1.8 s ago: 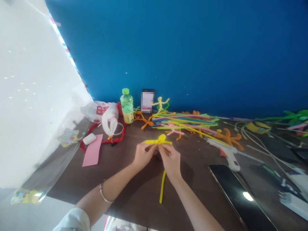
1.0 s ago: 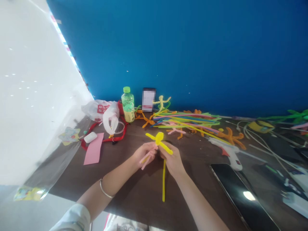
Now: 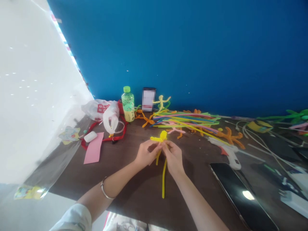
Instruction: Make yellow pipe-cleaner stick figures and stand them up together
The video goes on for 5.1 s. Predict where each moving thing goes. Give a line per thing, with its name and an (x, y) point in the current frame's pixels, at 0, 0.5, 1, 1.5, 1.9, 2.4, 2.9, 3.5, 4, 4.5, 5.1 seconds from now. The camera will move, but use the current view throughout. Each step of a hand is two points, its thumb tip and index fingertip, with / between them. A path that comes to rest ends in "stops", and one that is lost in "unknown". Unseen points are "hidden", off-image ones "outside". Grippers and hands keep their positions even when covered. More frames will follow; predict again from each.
yellow pipe-cleaner stick figure: (162, 141) (160, 141) (158, 141) (159, 142) (157, 141) (157, 142) (160, 140) (157, 139) stops
left hand: (162, 147)/(162, 145) (158, 143)/(158, 146) (157, 144)/(157, 146) (157, 141)/(155, 144) (155, 140)/(153, 146) (156, 142)/(152, 147) (159, 142)/(158, 141) (156, 140)/(157, 140) (158, 143)/(157, 145) (155, 138)/(155, 145) (156, 140)/(156, 146)

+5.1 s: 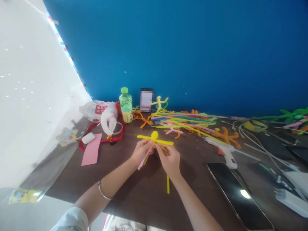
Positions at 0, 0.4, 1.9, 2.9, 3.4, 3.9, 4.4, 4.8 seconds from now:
yellow pipe-cleaner stick figure: (154, 141) (155, 141) (156, 140) (158, 141) (157, 139) (155, 140) (158, 141) (160, 140)
left hand: (153, 141)/(153, 146) (153, 142)/(154, 147) (154, 142)/(154, 142) (155, 142)/(154, 142) (156, 143)/(156, 144) (153, 142)/(151, 144) (155, 143)/(154, 149) (158, 147)/(158, 142)

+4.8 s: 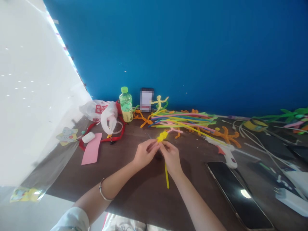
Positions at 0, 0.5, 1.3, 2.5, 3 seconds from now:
left hand: (158, 146)/(158, 142) (153, 145)/(158, 144) (154, 143)/(154, 145) (155, 143)/(153, 146) (154, 148)/(151, 150)

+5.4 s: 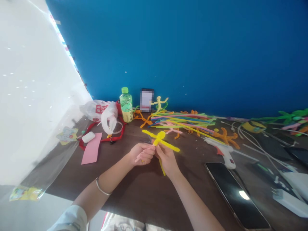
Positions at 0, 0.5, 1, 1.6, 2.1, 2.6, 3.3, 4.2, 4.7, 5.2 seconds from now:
left hand: (153, 147)/(148, 148) (157, 145)/(156, 143) (155, 142)/(154, 147) (153, 149)/(147, 150) (154, 144)/(154, 150) (154, 142)/(155, 146) (156, 144)/(155, 146) (153, 142)/(154, 144) (155, 144)/(158, 147) (153, 141)/(154, 145)

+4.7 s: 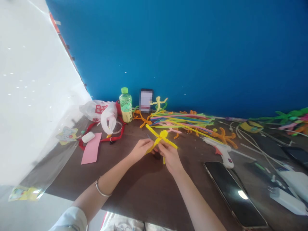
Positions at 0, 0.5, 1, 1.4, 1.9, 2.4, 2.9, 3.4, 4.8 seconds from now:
yellow pipe-cleaner stick figure: (160, 139) (158, 137) (156, 142) (157, 141) (154, 137) (157, 138) (158, 141) (159, 139) (165, 163)
left hand: (155, 144)/(157, 146) (152, 141)/(153, 144) (152, 148)/(149, 150) (157, 145)/(155, 143) (152, 138)/(152, 141) (153, 142)/(154, 144) (157, 148)/(154, 151) (156, 145)/(156, 144) (160, 160)/(157, 165)
right hand: (158, 143)/(156, 142) (157, 144)/(155, 141) (155, 147)/(152, 145) (156, 145)/(155, 144) (158, 145)/(154, 142) (159, 144)/(156, 142) (158, 146)/(156, 144) (158, 143)/(157, 143) (159, 148)/(161, 150)

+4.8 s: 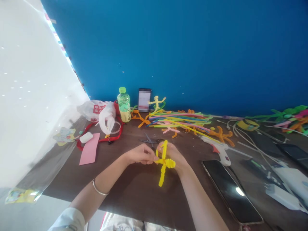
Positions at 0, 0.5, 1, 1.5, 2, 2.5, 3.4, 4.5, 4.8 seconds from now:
yellow pipe-cleaner stick figure: (164, 162) (163, 163) (150, 133) (150, 134) (152, 137) (154, 137) (156, 140) (156, 140) (158, 141)
left hand: (158, 159)/(155, 164) (161, 162)/(155, 166) (147, 138)/(150, 139) (148, 137)/(147, 142) (148, 138)/(147, 144) (150, 139)/(150, 147) (156, 145)/(155, 145) (155, 144)/(154, 150) (157, 146)/(154, 143)
right hand: (157, 148)/(159, 149) (165, 145)/(164, 146) (153, 141)/(147, 137) (161, 140)/(159, 140) (154, 144)/(154, 141) (157, 143)/(156, 140) (157, 143)/(157, 142) (158, 142)/(156, 143) (159, 143)/(159, 143)

